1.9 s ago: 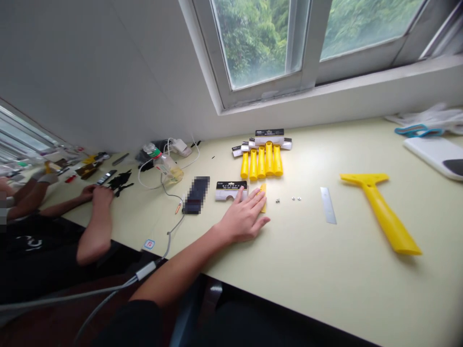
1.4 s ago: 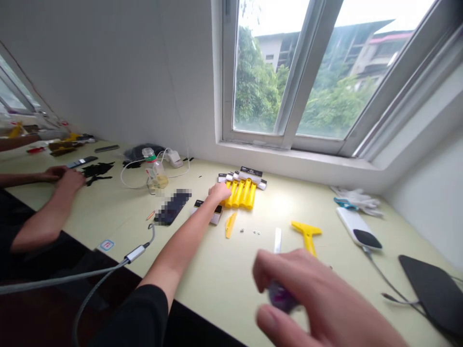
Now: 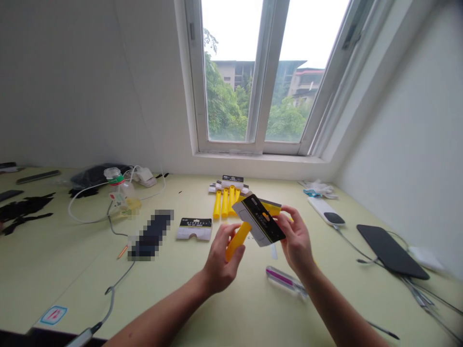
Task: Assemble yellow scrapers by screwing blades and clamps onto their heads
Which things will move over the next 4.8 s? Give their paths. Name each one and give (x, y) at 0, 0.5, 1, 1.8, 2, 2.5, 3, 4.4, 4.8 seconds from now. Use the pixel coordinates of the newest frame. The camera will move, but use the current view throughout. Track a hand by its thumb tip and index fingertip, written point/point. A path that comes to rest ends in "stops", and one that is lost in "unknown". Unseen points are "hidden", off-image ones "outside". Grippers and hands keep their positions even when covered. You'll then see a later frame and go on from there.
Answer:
yellow scraper: (244, 232) (246, 242) (267, 231) (277, 222) (271, 226) (267, 233) (264, 237) (232, 272) (235, 270)
black and white packaging card: (259, 220) (258, 247) (256, 257) (197, 220) (195, 221) (197, 217) stops
screwdriver with clear purple handle: (292, 283) (292, 283) (292, 283) (292, 283) (292, 283) (292, 283) (292, 283) (330, 228) (284, 215)
left hand: (240, 248)/(239, 229) (240, 241)/(234, 218) (239, 258)/(239, 263) (191, 233)/(192, 225) (191, 237)/(200, 227) (190, 222)/(195, 221) (200, 225)/(207, 214) (238, 279)/(254, 272) (239, 278)/(253, 271)
right hand: (279, 216)/(277, 211) (269, 224)/(267, 222) (293, 213)/(291, 208) (304, 205)/(302, 206) (296, 207)/(294, 208) (289, 211)/(285, 210) (283, 213)/(278, 212) (330, 243)/(323, 225) (278, 194)/(287, 209)

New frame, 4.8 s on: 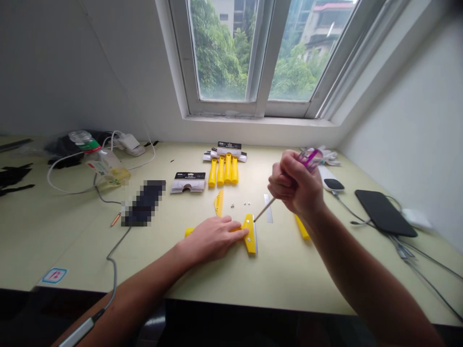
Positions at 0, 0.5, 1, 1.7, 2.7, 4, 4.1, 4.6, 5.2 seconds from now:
screwdriver with clear purple handle: (291, 180) (316, 176) (279, 183) (270, 195) (270, 187) (272, 187) (265, 184) (266, 185) (260, 187)
left hand: (234, 239)/(249, 233) (234, 229)/(229, 234) (238, 249)/(242, 242) (238, 248)/(240, 244) (238, 242)/(240, 240) (249, 220)/(251, 225) (250, 222)/(250, 224) (252, 223)/(251, 225) (252, 225)/(253, 229)
right hand: (288, 154)/(295, 173) (327, 138)/(327, 167) (272, 158)/(281, 177) (280, 179)/(269, 192) (280, 180)/(273, 175) (264, 169)/(269, 162) (268, 176)/(263, 166) (267, 183)/(263, 177) (256, 174)/(249, 161)

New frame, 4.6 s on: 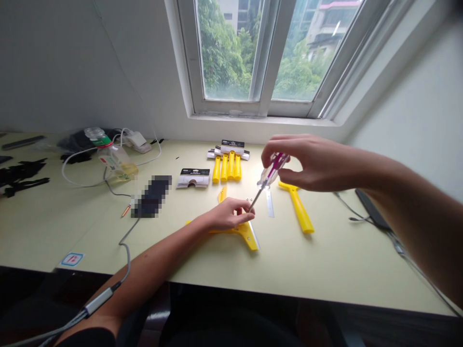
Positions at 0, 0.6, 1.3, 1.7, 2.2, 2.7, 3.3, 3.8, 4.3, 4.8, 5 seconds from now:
yellow scraper: (231, 230) (232, 232) (232, 229) (232, 232) (233, 230) (232, 229) (233, 221) (233, 217) (235, 213) (234, 209) (234, 208)
screwdriver with clear purple handle: (268, 177) (262, 179) (264, 177) (269, 178) (257, 178) (260, 177) (260, 175) (265, 172) (267, 168) (259, 167) (266, 167)
left hand: (253, 215)/(253, 218) (253, 217)/(254, 221) (253, 217)/(249, 218) (252, 214)/(252, 218) (250, 214)/(255, 216) (256, 217)/(244, 217) (242, 191)/(240, 199) (239, 223)/(236, 217) (240, 217)/(234, 214) (239, 212)/(237, 207) (238, 212)/(237, 207)
right hand: (269, 175)/(265, 169) (259, 167)/(252, 155) (261, 156)/(264, 155) (263, 156)/(264, 156) (263, 177)/(251, 155) (264, 165)/(262, 157) (259, 168)/(257, 155) (267, 156)/(268, 156) (270, 147)/(263, 141) (263, 152)/(261, 149) (266, 154)/(270, 150)

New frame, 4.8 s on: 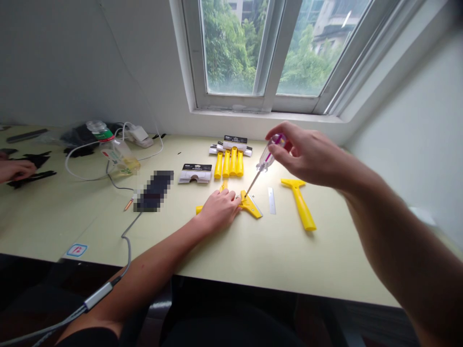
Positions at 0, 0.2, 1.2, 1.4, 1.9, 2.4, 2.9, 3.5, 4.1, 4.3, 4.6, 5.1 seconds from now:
screwdriver with clear purple handle: (264, 163) (271, 163) (284, 164) (280, 165) (280, 165) (278, 166) (274, 167) (285, 172) (286, 175) (283, 171) (280, 175) (285, 175)
right hand: (269, 148)/(266, 145) (272, 150)/(275, 146) (291, 147)/(286, 131) (282, 151)/(277, 135) (281, 151)/(277, 131) (280, 152)/(276, 134) (273, 155)/(274, 140) (291, 156)/(288, 157) (295, 154)/(289, 156) (290, 154)/(283, 145) (287, 163)/(285, 151) (294, 154)/(287, 148)

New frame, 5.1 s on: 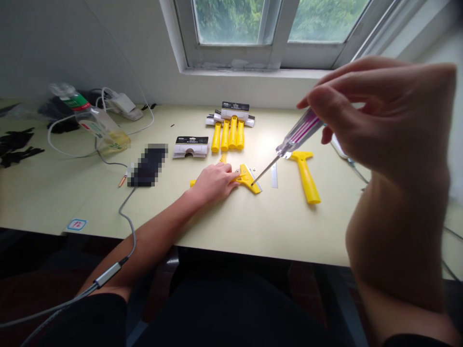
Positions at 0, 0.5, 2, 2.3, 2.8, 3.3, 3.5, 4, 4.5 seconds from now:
yellow scraper: (234, 179) (234, 179) (235, 180) (235, 179) (233, 174) (232, 173) (229, 169) (226, 166) (232, 168)
screwdriver with clear purple handle: (293, 139) (281, 137) (279, 134) (289, 127) (324, 110) (370, 104) (275, 150) (262, 157) (262, 158)
left hand: (239, 184)/(238, 180) (238, 184)/(238, 179) (238, 184)/(238, 179) (238, 184)/(238, 178) (235, 179)/(238, 171) (235, 178)/(236, 170) (232, 175)/(233, 167) (228, 170)/(228, 162) (235, 173)/(235, 163)
right hand: (310, 106)/(300, 101) (295, 94)/(294, 86) (287, 114)/(280, 90) (302, 99)/(298, 69) (364, 63)/(362, 23) (338, 80)/(327, 63) (269, 162)/(265, 161) (257, 173)/(251, 160) (255, 173)/(250, 163)

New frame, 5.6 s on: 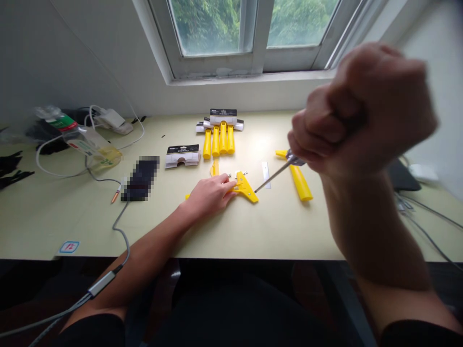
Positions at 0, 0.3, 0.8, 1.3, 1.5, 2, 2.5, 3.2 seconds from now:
screwdriver with clear purple handle: (267, 158) (277, 157) (275, 157) (270, 158) (270, 160) (267, 154) (279, 139) (277, 141)

